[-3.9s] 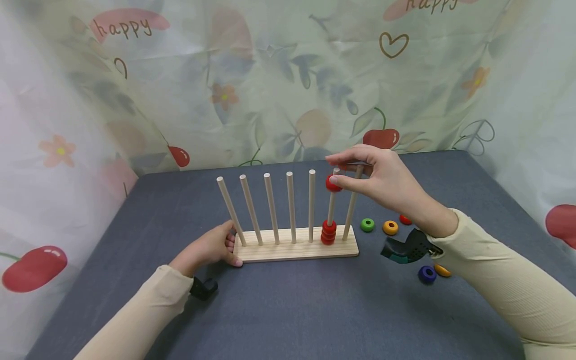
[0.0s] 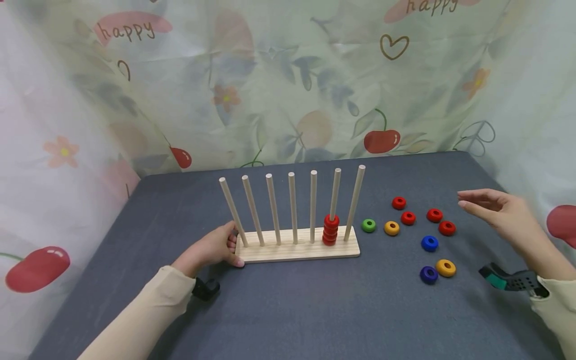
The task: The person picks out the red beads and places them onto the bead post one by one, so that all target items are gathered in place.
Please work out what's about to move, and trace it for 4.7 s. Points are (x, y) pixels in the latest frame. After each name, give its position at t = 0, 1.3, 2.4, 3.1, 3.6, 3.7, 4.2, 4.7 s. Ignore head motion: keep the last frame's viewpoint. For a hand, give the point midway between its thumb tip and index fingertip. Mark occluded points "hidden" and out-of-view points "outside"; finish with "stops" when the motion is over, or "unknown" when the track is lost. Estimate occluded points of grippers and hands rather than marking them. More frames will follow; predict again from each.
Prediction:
red bead: (447, 228) (446, 227) (447, 226) (445, 215) (436, 212) (431, 213) (417, 214) (408, 210)
right hand: (448, 199) (430, 224) (431, 222) (430, 213) (419, 210) (416, 210) (403, 212) (395, 208)

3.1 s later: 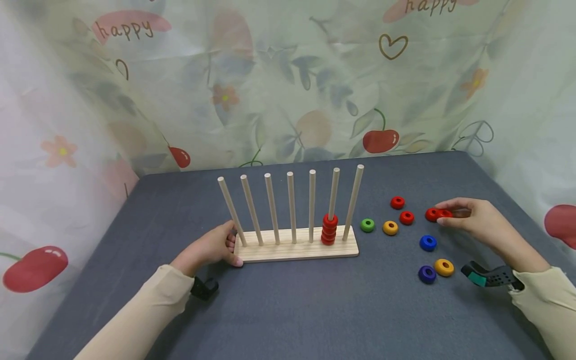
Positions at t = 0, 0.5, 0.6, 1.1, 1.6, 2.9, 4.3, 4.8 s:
red bead: (444, 215) (434, 212) (429, 213) (415, 214) (406, 209) (364, 190) (353, 179) (352, 177)
right hand: (428, 212) (417, 210) (414, 210) (401, 211) (393, 208) (355, 192) (343, 182) (342, 181)

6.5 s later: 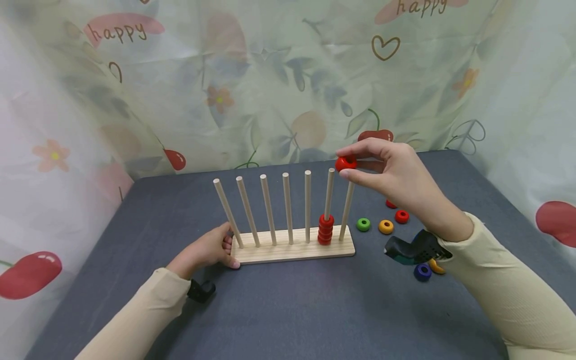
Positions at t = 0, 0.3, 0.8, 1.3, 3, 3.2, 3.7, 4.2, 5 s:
red bead: (347, 165) (340, 163) (335, 164) (334, 167) (327, 214) stops
right hand: (337, 166) (331, 166) (328, 167) (327, 170) (327, 172) (327, 171) (339, 160) (361, 160) (399, 169)

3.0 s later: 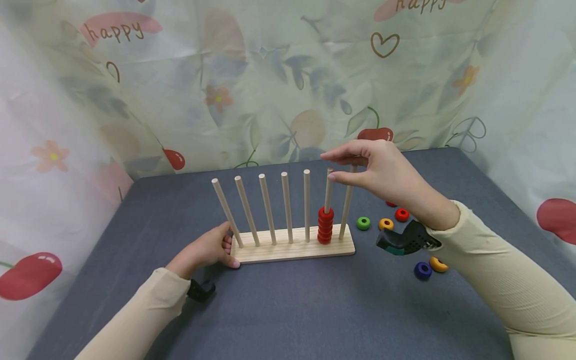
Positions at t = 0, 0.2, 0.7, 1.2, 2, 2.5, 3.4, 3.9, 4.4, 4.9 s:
right hand: (326, 171) (326, 170) (338, 159) (360, 159) (399, 167) (413, 177) (418, 202) (416, 206) (416, 207) (413, 200)

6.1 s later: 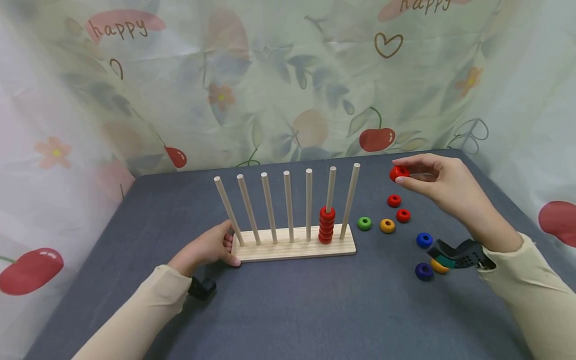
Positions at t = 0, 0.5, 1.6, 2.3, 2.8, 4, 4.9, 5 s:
red bead: (400, 174) (372, 155) (333, 166) (329, 206) stops
right hand: (390, 173) (365, 155) (328, 166) (327, 170) (348, 165) (394, 204) (394, 208) (394, 203)

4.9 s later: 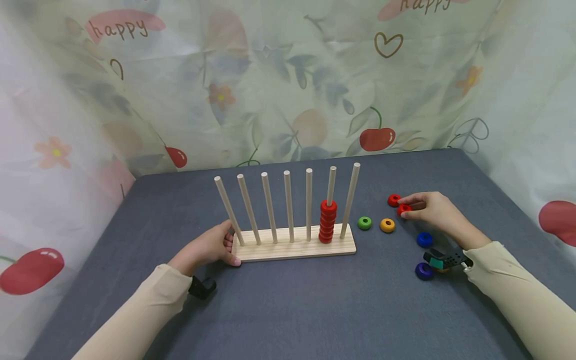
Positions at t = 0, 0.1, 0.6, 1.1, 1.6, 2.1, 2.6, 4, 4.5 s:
red bead: (405, 210) (405, 205) (400, 182) (385, 165) (348, 162) (335, 164) (336, 166) (330, 198) (330, 198)
right hand: (394, 208) (394, 203) (391, 180) (377, 165) (342, 161) (329, 165) stops

